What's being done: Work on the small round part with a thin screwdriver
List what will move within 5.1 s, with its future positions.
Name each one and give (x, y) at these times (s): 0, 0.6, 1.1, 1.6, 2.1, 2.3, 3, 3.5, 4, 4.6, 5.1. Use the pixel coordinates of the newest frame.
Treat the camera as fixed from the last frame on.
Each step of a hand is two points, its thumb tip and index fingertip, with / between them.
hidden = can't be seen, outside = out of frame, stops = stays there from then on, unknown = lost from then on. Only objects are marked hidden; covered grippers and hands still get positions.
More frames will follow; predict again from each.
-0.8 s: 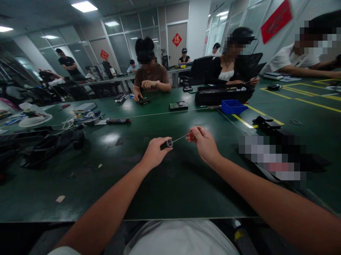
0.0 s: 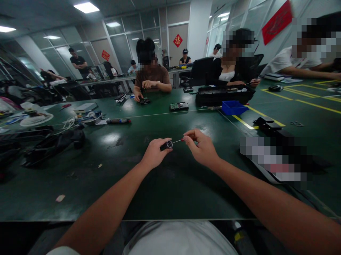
right hand: (185, 137)/(184, 138) (187, 135)/(183, 137) (192, 127)/(190, 134) (191, 129)/(188, 134) (186, 135)/(184, 138) (187, 135)/(183, 137) (187, 136)/(183, 135) (194, 126)/(192, 132) (186, 134)/(185, 137) (185, 135)/(183, 139) (190, 128)/(188, 133)

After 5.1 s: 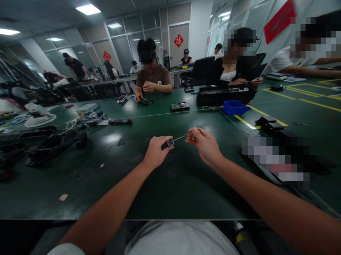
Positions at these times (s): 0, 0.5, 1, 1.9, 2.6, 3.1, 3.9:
right hand: (192, 128)/(189, 132) (192, 129)/(189, 133) (186, 134)/(186, 137) (193, 127)/(191, 132) (185, 135)/(188, 139) (185, 137)/(183, 140) (192, 128)/(190, 133)

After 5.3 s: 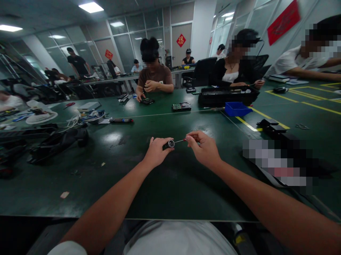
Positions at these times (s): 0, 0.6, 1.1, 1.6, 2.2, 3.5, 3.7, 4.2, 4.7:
right hand: (187, 137)/(186, 137) (194, 128)/(191, 133) (191, 131)/(189, 135) (187, 138)/(185, 136) (194, 128)/(192, 133) (190, 134)/(188, 136) (189, 136)/(187, 137) stops

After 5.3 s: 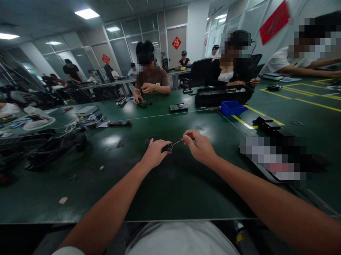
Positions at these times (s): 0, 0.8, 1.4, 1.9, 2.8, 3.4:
small black cylindrical part with silver rim: (167, 148) (167, 147) (168, 149) (167, 148) (162, 140) (172, 150)
thin red-handled screwdriver: (182, 140) (182, 140) (182, 140) (182, 141) (185, 134) (185, 134)
left hand: (170, 151)/(172, 144) (168, 151)/(171, 143) (169, 152)/(171, 143) (169, 151)/(171, 143) (167, 144)/(166, 137) (177, 154)/(178, 149)

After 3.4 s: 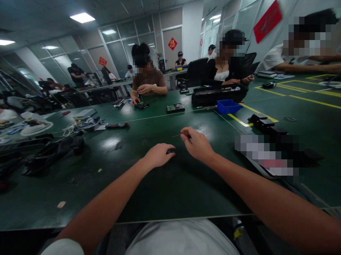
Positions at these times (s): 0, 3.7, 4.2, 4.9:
small black cylindrical part with silver rim: (169, 151) hidden hidden (81, 150)
thin red-handled screwdriver: (181, 135) (177, 141) (177, 141) (180, 137)
right hand: (182, 136)/(180, 133) (177, 142)/(175, 140) (178, 143)/(174, 140) (177, 140)/(177, 138)

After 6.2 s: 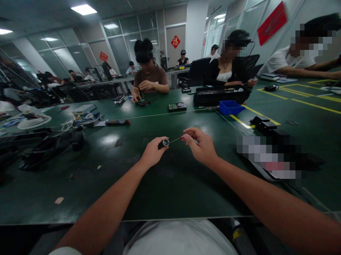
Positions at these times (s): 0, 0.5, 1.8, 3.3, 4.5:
small black cylindrical part with silver rim: (164, 144) (165, 144) (164, 144) (166, 145) (163, 136)
thin red-handled screwdriver: (181, 138) (180, 138) (180, 139) (181, 138) (186, 130)
left hand: (167, 147)/(169, 139) (167, 148)/(170, 139) (167, 148)/(169, 139) (169, 149)/(171, 140) (171, 136)/(168, 137)
right hand: (185, 136)/(183, 132) (183, 136)/(181, 133) (180, 140)/(179, 139) (185, 133)/(183, 135) (190, 129)/(187, 128)

